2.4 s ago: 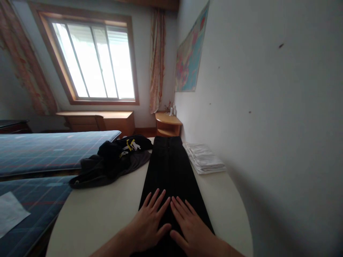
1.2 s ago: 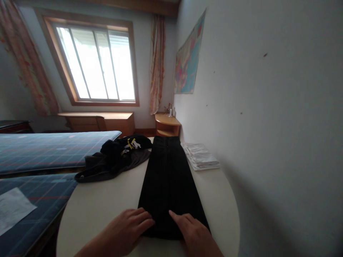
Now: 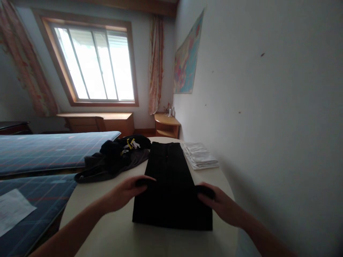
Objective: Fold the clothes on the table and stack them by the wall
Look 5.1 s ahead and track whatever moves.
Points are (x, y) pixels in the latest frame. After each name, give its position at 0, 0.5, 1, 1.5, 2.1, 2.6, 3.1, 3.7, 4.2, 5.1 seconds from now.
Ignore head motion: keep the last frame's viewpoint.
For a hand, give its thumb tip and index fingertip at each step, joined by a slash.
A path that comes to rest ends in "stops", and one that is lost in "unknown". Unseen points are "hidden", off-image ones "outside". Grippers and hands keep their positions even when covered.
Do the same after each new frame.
black trousers: (170, 189) (168, 177) (168, 176) (167, 196) (168, 203) (168, 200) (168, 187) stops
left hand: (147, 186)/(154, 181) (155, 163)/(155, 160) (154, 208)/(162, 195) (145, 251)/(150, 251) (159, 207)/(164, 193) (153, 203)/(158, 197) (157, 156)/(160, 154) (152, 157)/(156, 154) (158, 157)/(161, 151) (153, 192)/(156, 179)
right hand: (198, 195)/(194, 193) (181, 166)/(180, 163) (183, 211)/(174, 194) (188, 248)/(178, 249) (177, 203)/(175, 197) (179, 202)/(179, 196) (178, 158)/(178, 157) (177, 156)/(174, 154) (171, 156)/(169, 153) (172, 190)/(170, 179)

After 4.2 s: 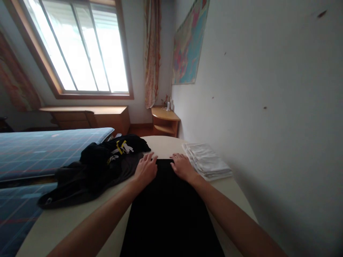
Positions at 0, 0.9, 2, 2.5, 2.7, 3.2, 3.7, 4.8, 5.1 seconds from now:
black trousers: (168, 206) (169, 210) (168, 212) (169, 213) (169, 209) (168, 249) (168, 248) (166, 225) (165, 225)
left hand: (156, 166)/(159, 157) (148, 223)/(152, 199) outside/(125, 238) outside/(169, 242) outside/(161, 242) outside (159, 223)/(162, 200) (146, 173)/(145, 168) (142, 172)/(140, 166)
right hand: (171, 164)/(169, 158) (175, 221)/(172, 200) (214, 255)/(205, 240) outside/(165, 247) outside/(168, 243) outside (170, 249)/(165, 210) (178, 177)/(182, 169) (179, 171)/(183, 165)

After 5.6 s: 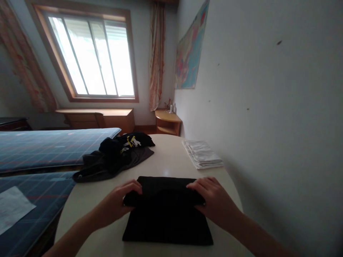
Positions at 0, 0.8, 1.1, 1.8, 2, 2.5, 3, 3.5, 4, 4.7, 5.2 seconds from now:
black trousers: (167, 208) (167, 213) (166, 213) (163, 213) (163, 213) (165, 212) (173, 202) (186, 189) (189, 157) (205, 151) (206, 150)
left hand: (129, 204)/(139, 198) (154, 199)/(156, 201) (163, 199)/(164, 182) (155, 195)/(151, 180) (155, 195)/(151, 180) (141, 189)/(142, 178) (153, 173)/(154, 163) (165, 169)/(164, 161) (160, 170)/(159, 163) stops
right hand: (196, 200)/(187, 189) (175, 210)/(180, 215) (163, 206)/(165, 184) (166, 212)/(172, 186) (166, 214)/(171, 186) (160, 186)/(164, 179) (170, 186)/(171, 180) (184, 171)/(185, 166) (188, 145)/(189, 141) (207, 143)/(209, 145) (193, 145)/(200, 141)

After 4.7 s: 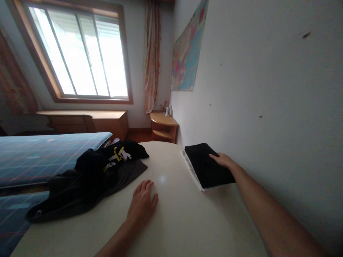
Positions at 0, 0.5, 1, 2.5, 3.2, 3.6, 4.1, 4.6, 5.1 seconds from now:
black printed T-shirt: (118, 155) (118, 155) (118, 155) (120, 156) (151, 193) (152, 192) (154, 191) (162, 191) (160, 204)
left hand: (153, 194)/(153, 184) (156, 196)/(155, 184) (156, 196)/(156, 184) (109, 179)/(111, 165) (151, 201)/(154, 185) (145, 192)/(144, 188) (147, 200)/(149, 196) (135, 181)/(133, 173) (143, 208)/(151, 190)
right hand: (209, 155)/(212, 156) (193, 157)/(201, 151) (183, 165)/(186, 159) (168, 196)/(170, 182) (170, 203)/(166, 201) (165, 203)/(166, 184) (168, 194)/(163, 192) (189, 176)/(187, 171) (171, 204)/(169, 183)

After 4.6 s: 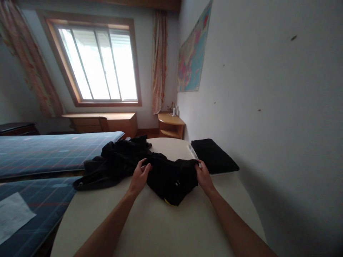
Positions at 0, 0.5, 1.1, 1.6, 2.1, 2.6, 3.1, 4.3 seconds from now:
black printed T-shirt: (171, 178) (170, 187) (166, 194) (169, 214) (161, 202) (162, 203) (164, 205) (159, 196)
left hand: (151, 163)/(148, 159) (157, 185)/(163, 172) (151, 167)/(144, 156) (162, 197)/(168, 189) (137, 164)/(130, 154) (143, 172)/(142, 177) (152, 181)/(151, 171) (142, 163)/(145, 160)
right hand: (195, 162)/(193, 159) (179, 182)/(177, 167) (185, 169)/(189, 158) (189, 194)/(175, 185) (187, 171)/(189, 160) (196, 171)/(191, 167) (188, 175)/(191, 165) (189, 167)/(192, 154)

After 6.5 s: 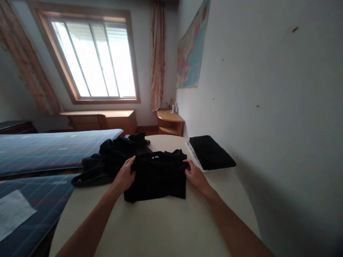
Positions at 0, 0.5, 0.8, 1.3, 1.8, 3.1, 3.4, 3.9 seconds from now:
black printed T-shirt: (158, 176) (150, 179) (148, 180) (161, 201) (163, 202) (160, 210) (162, 210) (165, 218)
left hand: (133, 170)/(135, 155) (121, 183)/(114, 170) (115, 181)/(111, 171) (118, 217)/(122, 208) (124, 233)/(133, 225) outside (131, 231)/(142, 221) (143, 196)/(148, 188)
right hand: (187, 168)/(183, 161) (178, 196)/(180, 194) (188, 192)/(188, 193) (215, 232)/(208, 219) (225, 219)/(215, 214) outside (211, 255)/(199, 240) (198, 203)/(196, 201)

